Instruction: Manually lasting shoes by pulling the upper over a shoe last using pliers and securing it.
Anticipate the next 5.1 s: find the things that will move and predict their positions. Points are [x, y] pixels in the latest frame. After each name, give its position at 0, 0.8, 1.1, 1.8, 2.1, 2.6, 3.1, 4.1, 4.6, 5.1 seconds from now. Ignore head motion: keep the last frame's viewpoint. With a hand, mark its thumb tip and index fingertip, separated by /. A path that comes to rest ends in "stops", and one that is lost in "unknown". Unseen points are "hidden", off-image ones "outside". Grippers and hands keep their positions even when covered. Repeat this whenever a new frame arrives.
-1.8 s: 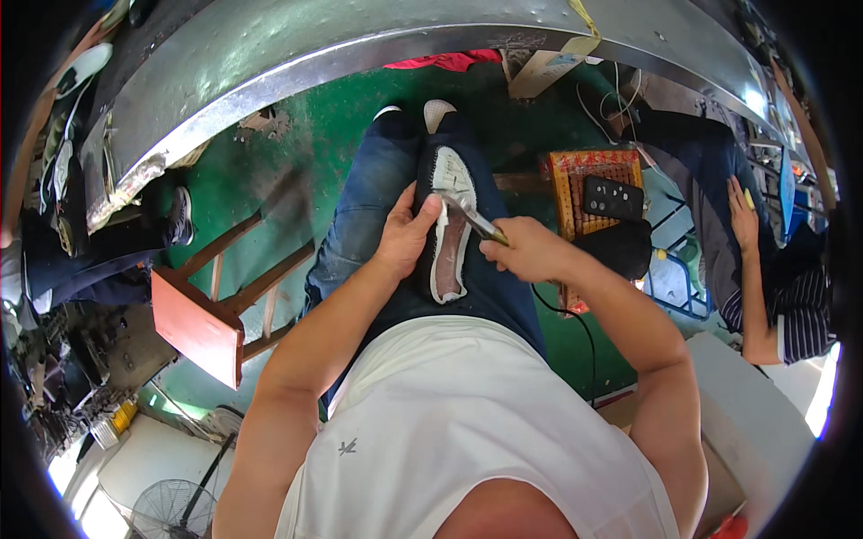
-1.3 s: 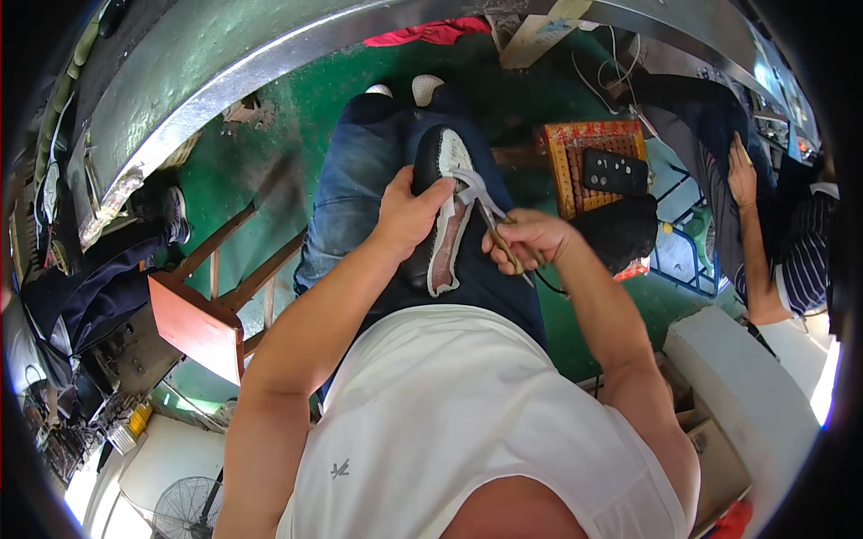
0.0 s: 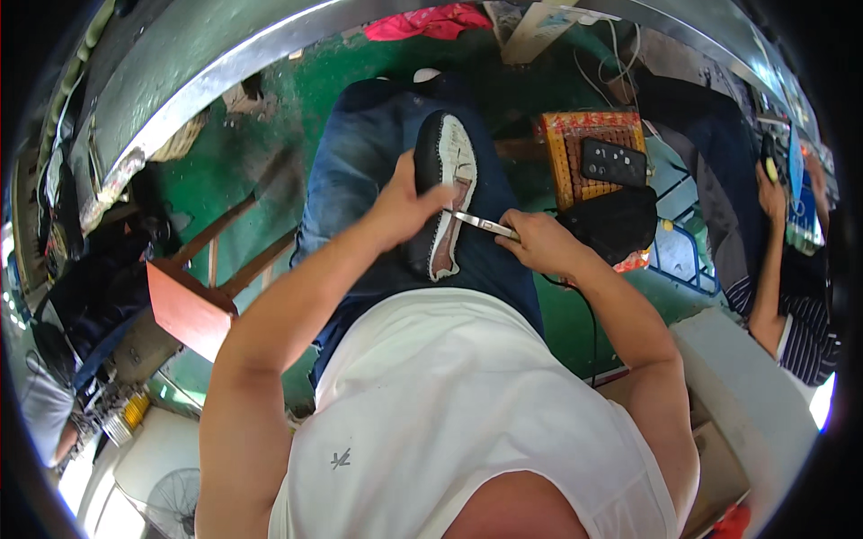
metal lasting pliers: [488, 226] [490, 234] [474, 200] outside outside outside outside [507, 145] [469, 157] [488, 178]
black and olive shoe on last: [445, 197] [446, 191] [431, 190] outside hidden hidden hidden hidden hidden hidden
black and olive shoe on last: hidden hidden hidden hidden hidden hidden [125, 35] [425, 167] [428, 236] [428, 225]
left hand: [448, 186]/[425, 156] [448, 241]/[403, 183] [426, 237]/[388, 170] unknown
right hand: [499, 245]/[504, 232] [508, 260]/[520, 267] [488, 222]/[497, 217] outside outside outside outside [489, 180]/[487, 172] [431, 225]/[443, 178] [434, 232]/[448, 181]

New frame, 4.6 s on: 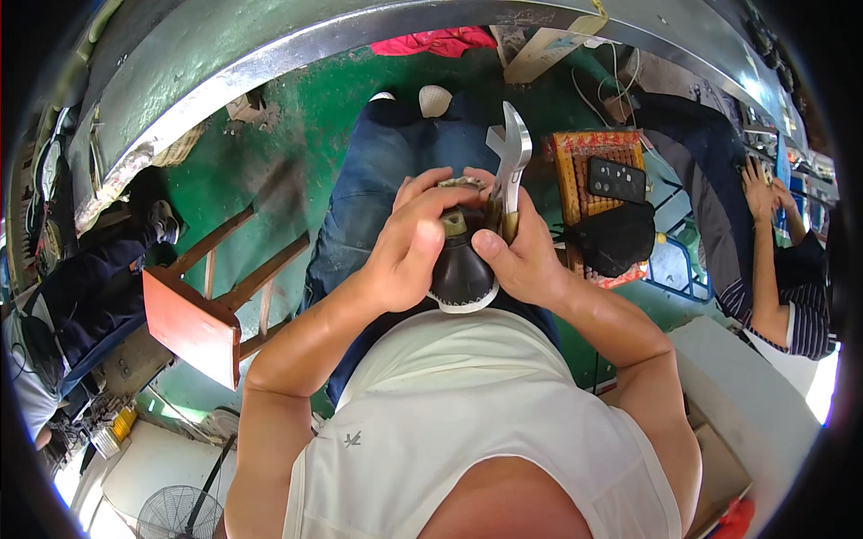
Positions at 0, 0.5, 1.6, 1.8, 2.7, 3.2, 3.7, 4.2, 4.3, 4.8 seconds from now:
metal lasting pliers: [510, 175] [528, 195] [527, 76] [500, 182] [491, 242] [483, 247] [481, 201] [471, 161] [474, 167] [507, 213]
black and olive shoe on last: [461, 249] [458, 239] [468, 164] [448, 208] [470, 213] [444, 195] [457, 196] stops
left hand: [456, 251]/[468, 189] [466, 159]/[478, 200] [464, 200]/[433, 149] [424, 198]/[434, 208] [459, 261]/[435, 211] [401, 206]/[405, 194] [442, 220]/[429, 182] [454, 223]/[452, 182] [456, 229]/[453, 184] [445, 264]/[417, 196]
right hand: [474, 238]/[481, 194] [477, 245]/[488, 196] [481, 141]/[498, 93] [466, 201]/[477, 196] [539, 259]/[528, 234] [497, 269]/[494, 248] [500, 219]/[505, 206] [485, 186]/[501, 183] [489, 188]/[505, 190] [514, 239]/[519, 247]

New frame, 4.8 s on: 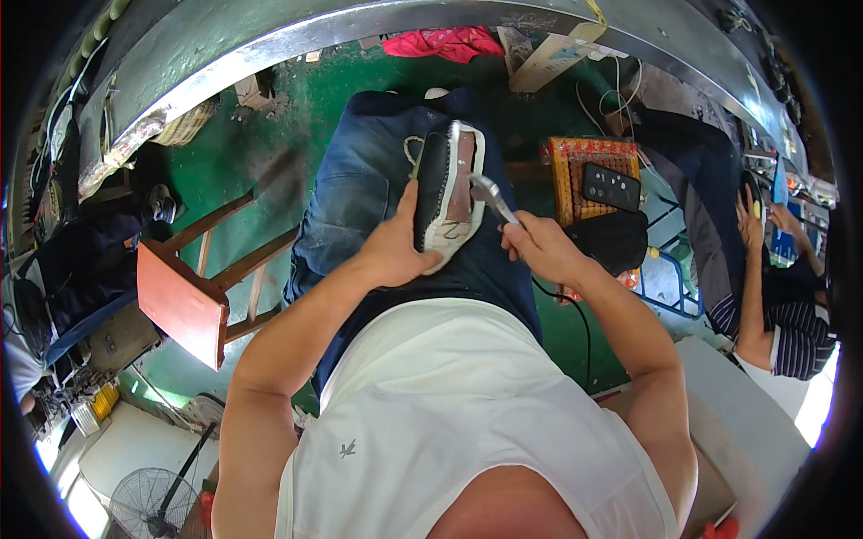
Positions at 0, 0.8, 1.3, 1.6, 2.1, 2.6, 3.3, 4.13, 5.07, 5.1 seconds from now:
metal lasting pliers: [499, 206] [487, 211] [466, 192] [476, 203] [497, 204] [471, 149] [451, 228] [483, 246] [653, 6] [653, 2]
black and olive shoe on last: [450, 195] [445, 196] [436, 197] [444, 195] [445, 198] [440, 199] [441, 195] [450, 202] [270, 0] outside
left hand: [434, 251]/[412, 185] [424, 203]/[425, 189] [412, 168]/[430, 155] [439, 173]/[426, 147] [448, 185]/[458, 152] [446, 182]/[421, 147] [452, 180]/[443, 160] [446, 217]/[422, 173] [195, 21]/outside outside
right hand: [504, 231]/[510, 241] [506, 242]/[497, 223] [483, 222]/[498, 216] [474, 229]/[481, 237] [507, 219]/[495, 234] [480, 176]/[494, 189] [486, 242]/[484, 221] [498, 263]/[514, 257] [648, 24]/[659, 35] [650, 19]/[662, 30]

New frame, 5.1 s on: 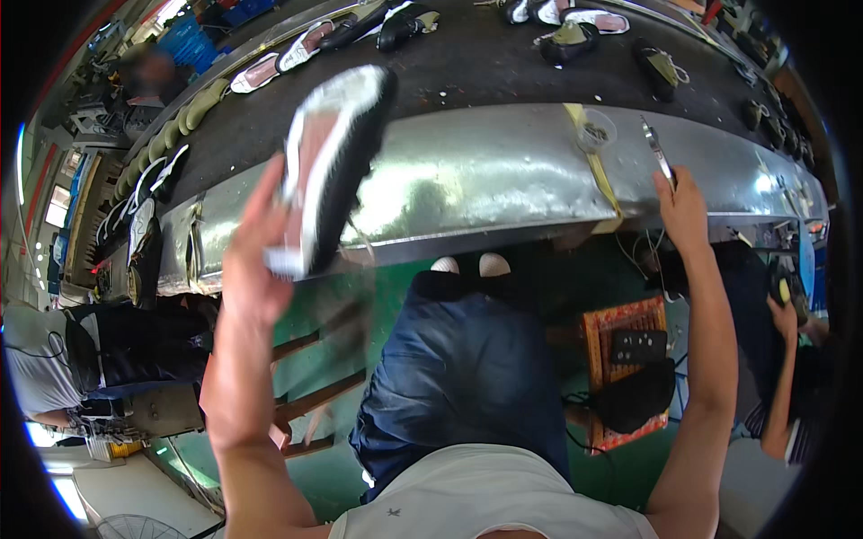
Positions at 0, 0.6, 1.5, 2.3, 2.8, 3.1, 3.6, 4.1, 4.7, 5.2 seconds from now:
metal lasting pliers: [661, 155] [659, 158] [666, 142] [575, 320] [569, 349] [535, 387] [505, 369] [508, 408] [508, 372] [498, 355]
black and olive shoe on last: [329, 171] [304, 89] hidden [327, 104] [327, 104] hidden hidden hidden hidden hidden
black and olive shoe on last: [355, 26] [355, 26] [280, 100] [473, 374] [485, 391] [482, 374] [470, 376] [465, 377] [476, 416] [484, 396]
left hand: [283, 208]/[292, 166] [369, 79]/[349, 66] [218, 165]/[285, 125] [428, 417]/[444, 385] [528, 362]/[513, 323] [490, 349]/[486, 307] [465, 347]/[464, 315] [463, 353]/[451, 315] [489, 444]/[457, 389] [483, 415]/[463, 359]
right hand: [659, 180]/[671, 183] [660, 166]/[678, 163] [661, 162]/[679, 154] [558, 361]/[563, 350] [561, 372]/[554, 361] [534, 420]/[527, 407] [505, 394]/[506, 389] [523, 422]/[515, 400] [488, 401]/[486, 378] [490, 429]/[491, 358]

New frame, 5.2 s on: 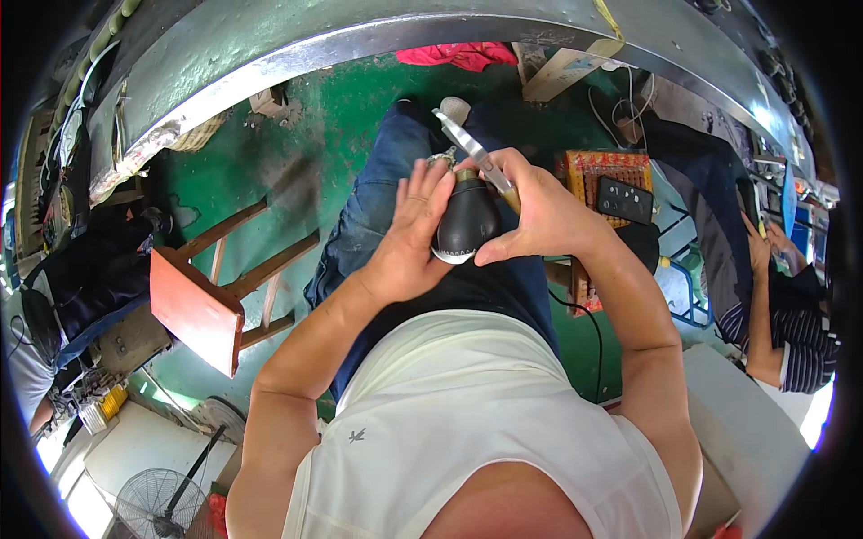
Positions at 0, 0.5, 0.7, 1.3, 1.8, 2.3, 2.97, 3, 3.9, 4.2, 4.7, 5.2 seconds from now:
metal lasting pliers: [483, 159] [508, 185] [521, 205] [502, 247] [503, 248] [483, 229] [519, 228] [518, 221] [475, 159] [466, 197] [503, 218] [444, 212]
black and olive shoe on last: [465, 216] [458, 211] [456, 218] [467, 222] [474, 226] [464, 220] [461, 213] [461, 212] [455, 216] [456, 213] [459, 214] [426, 189]
left hand: [461, 248]/[437, 168] [433, 183]/[440, 186] [429, 209]/[431, 201] [456, 263]/[449, 220] [452, 250]/[447, 251] [431, 215]/[447, 205] [462, 215]/[434, 185] [465, 217]/[434, 184] [444, 220]/[451, 190] [444, 219]/[416, 192] [457, 278]/[423, 215] [383, 193]/[383, 163]
right hand: [476, 258]/[473, 166] [477, 206]/[483, 189] [506, 222]/[503, 206] [524, 279]/[514, 246] [536, 272]/[522, 237] [513, 254]/[532, 243] [524, 268]/[530, 266] [524, 261]/[530, 256] [480, 181]/[498, 192] [480, 204]/[492, 220] [512, 254]/[517, 255] [463, 248]/[450, 235]

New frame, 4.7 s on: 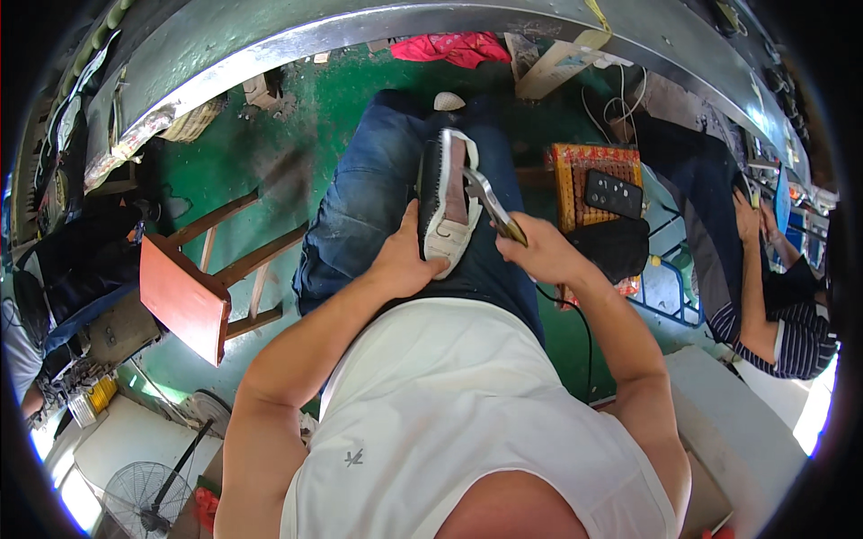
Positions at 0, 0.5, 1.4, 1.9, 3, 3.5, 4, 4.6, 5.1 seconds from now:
metal lasting pliers: [492, 206] [432, 196] [432, 188] [434, 218] [533, 209] [513, 223] [512, 209] [486, 199] [500, 212]
black and olive shoe on last: [448, 202] [415, 174] [411, 172] [416, 182] [412, 161] [460, 205] [468, 208] [456, 204] [454, 205]
left hand: [444, 265]/[412, 202] [373, 176]/[374, 148] [378, 159]/[379, 150] [391, 184]/[378, 178] [402, 171]/[376, 122] [453, 211]/[440, 184] [455, 200]/[440, 205] [445, 172]/[438, 160] [461, 174]/[455, 168]
right hand: [500, 243]/[505, 244] [449, 232]/[438, 220] [440, 227]/[445, 221] [458, 248]/[459, 238] [522, 247]/[514, 222] [519, 261]/[514, 250] [511, 218]/[514, 230] [487, 219]/[502, 225] [505, 222]/[496, 240]

